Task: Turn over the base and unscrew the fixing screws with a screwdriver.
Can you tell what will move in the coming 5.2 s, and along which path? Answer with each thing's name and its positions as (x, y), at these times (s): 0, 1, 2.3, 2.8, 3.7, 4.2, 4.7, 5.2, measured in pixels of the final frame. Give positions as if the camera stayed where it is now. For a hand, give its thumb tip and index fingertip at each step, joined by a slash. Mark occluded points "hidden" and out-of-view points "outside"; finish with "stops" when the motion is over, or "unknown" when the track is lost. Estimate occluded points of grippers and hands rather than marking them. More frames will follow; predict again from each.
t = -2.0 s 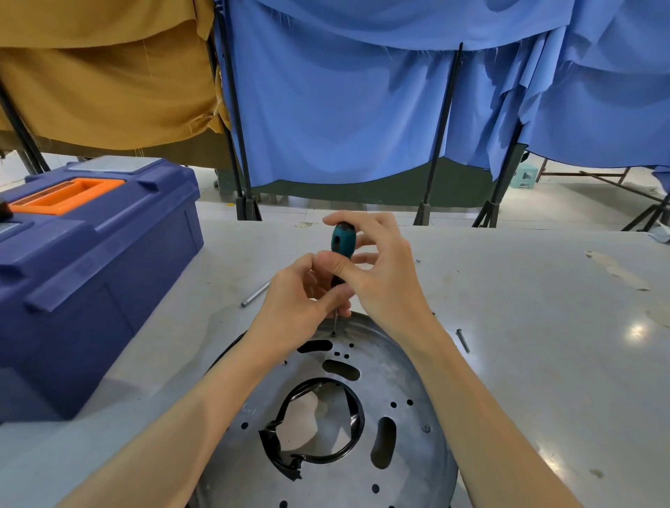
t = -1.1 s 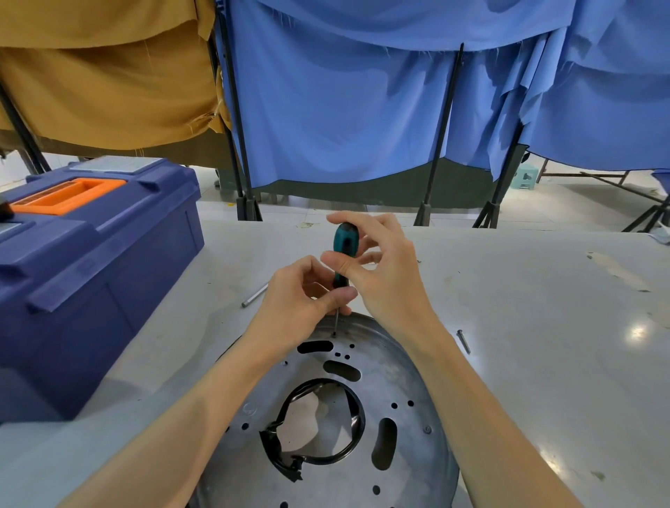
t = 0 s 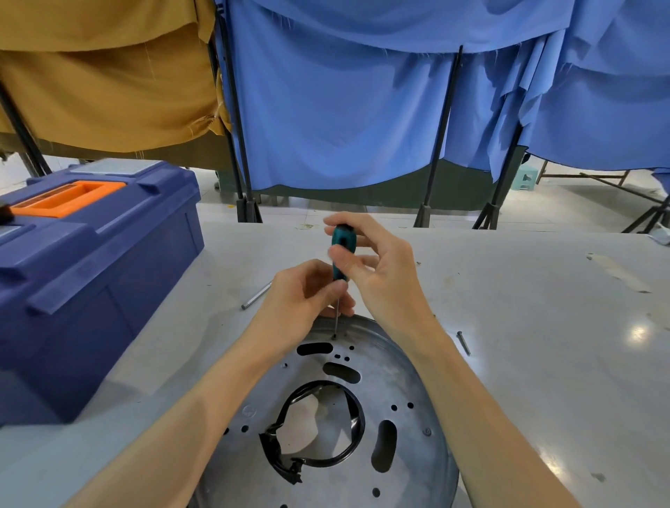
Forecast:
left hand: (346, 282)/(348, 276) (335, 275)/(353, 281) (341, 276)/(353, 273) (337, 284)/(345, 280) (345, 283)/(352, 274) (337, 283)/(349, 277) (348, 288)/(343, 271) (339, 281)/(348, 279)
right hand: (331, 251)/(323, 220) (345, 250)/(336, 211) (333, 253)/(333, 215) (340, 248)/(335, 222) (334, 250)/(335, 208) (336, 247)/(342, 218) (322, 251)/(327, 220) (341, 248)/(340, 212)

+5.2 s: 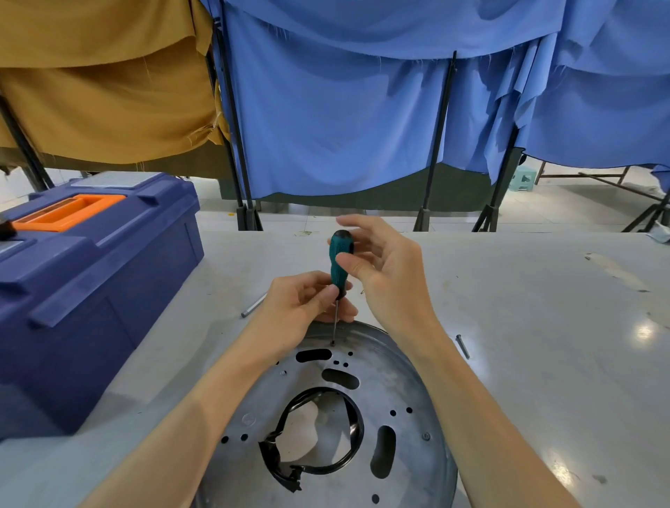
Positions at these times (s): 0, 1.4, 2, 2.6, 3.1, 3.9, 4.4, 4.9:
right hand: (337, 256)/(335, 220) (337, 254)/(333, 220) (330, 255)/(330, 214) (320, 258)/(323, 223) (337, 256)/(334, 216) (331, 254)/(326, 222) (318, 259)/(321, 223) (341, 254)/(333, 219)

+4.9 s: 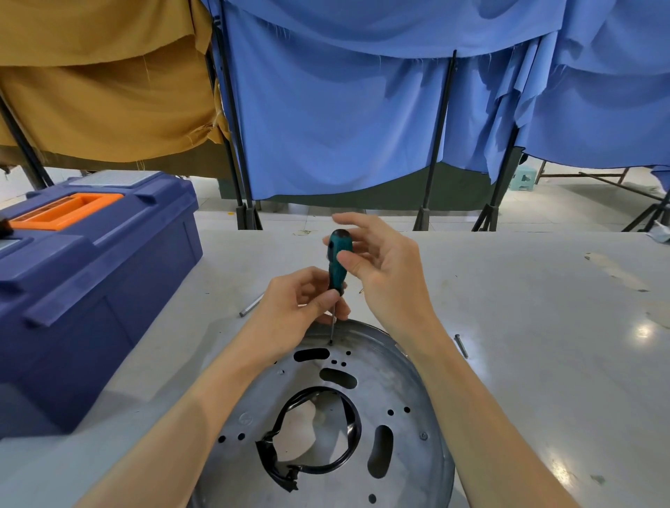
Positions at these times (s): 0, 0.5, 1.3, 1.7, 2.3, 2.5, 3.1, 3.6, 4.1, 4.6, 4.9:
left hand: (334, 293)/(340, 287) (346, 297)/(337, 277) (339, 288)/(343, 279) (331, 284)/(343, 282) (342, 293)/(339, 277) (330, 287)/(344, 281) (332, 283)/(343, 284) (340, 292)/(340, 285) (338, 286)/(345, 276) (332, 284)/(342, 287) (332, 280)/(341, 285)
right hand: (339, 253)/(331, 218) (313, 259)/(316, 230) (324, 260)/(322, 220) (333, 255)/(331, 217) (313, 261)/(316, 225) (333, 255)/(329, 221) (330, 256)/(328, 220) (326, 254)/(321, 225) (322, 255)/(326, 218) (334, 253)/(326, 222) (332, 254)/(328, 219)

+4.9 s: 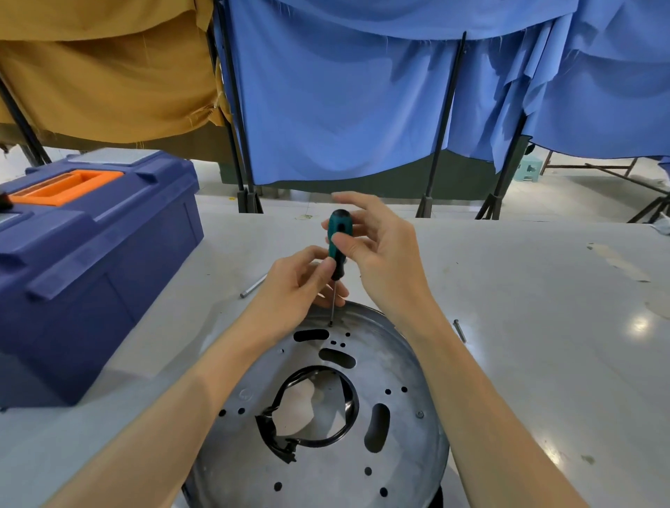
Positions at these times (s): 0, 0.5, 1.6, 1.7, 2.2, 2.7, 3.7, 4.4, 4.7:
left hand: (334, 261)/(342, 267) (336, 269)/(339, 266) (340, 268)/(339, 261) (329, 258)/(345, 261) (333, 267)/(341, 269) (336, 267)/(349, 259) (343, 275)/(339, 265) stops
right hand: (334, 235)/(331, 199) (322, 233)/(322, 207) (320, 233)/(322, 210) (327, 230)/(330, 201) (336, 234)/(328, 208) (322, 235)/(324, 200) (322, 234)/(327, 204) (321, 234)/(324, 202) (322, 234)/(329, 210)

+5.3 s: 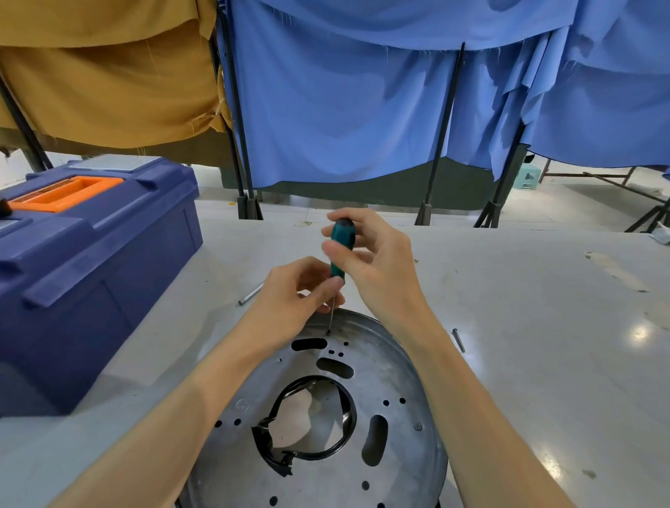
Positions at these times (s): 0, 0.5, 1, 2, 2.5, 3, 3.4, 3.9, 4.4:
teal-handled screwdriver: (337, 270) (398, 245) (369, 298) stops
left hand: (342, 278)/(342, 278) (328, 308)/(332, 291) (329, 313)/(338, 312) (332, 313)/(335, 311) (332, 316)/(337, 309) (334, 320)/(341, 309) (332, 321)/(336, 316) (310, 360)/(320, 348) (315, 353)/(325, 335)
right hand: (325, 242)/(328, 216) (390, 206)/(372, 195) (354, 316)/(345, 313) (358, 314)/(348, 315) stops

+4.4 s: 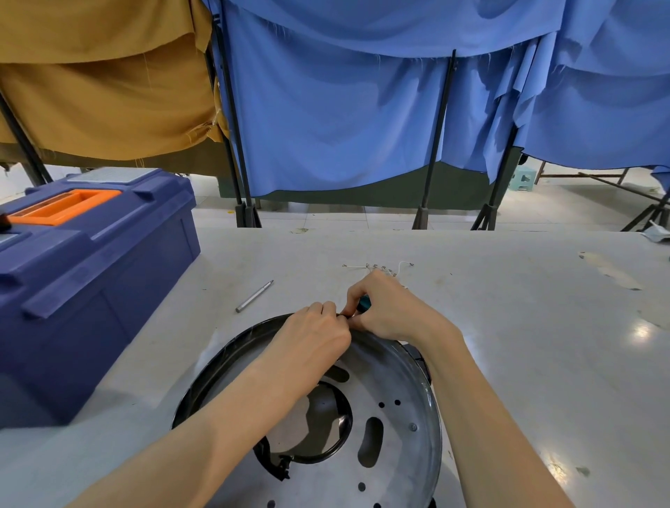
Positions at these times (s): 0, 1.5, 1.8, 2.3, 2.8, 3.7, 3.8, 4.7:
teal-handled screwdriver: (363, 304) (364, 305) (363, 305) (364, 305) (364, 305) (391, 257) (393, 264) (350, 276)
left hand: (310, 358)/(320, 340) (322, 324)/(330, 325) (327, 324)/(335, 326) (324, 327)/(329, 326) (325, 328)/(328, 326) (310, 342)/(315, 334) (312, 348)/(315, 336) (317, 350)/(312, 337)
right hand: (350, 319)/(345, 322) (350, 322)/(345, 323) (353, 322)/(349, 325) (354, 322)/(348, 326) (350, 323)/(346, 325) (365, 252)/(364, 216) (372, 225)/(376, 196) (347, 242)/(351, 236)

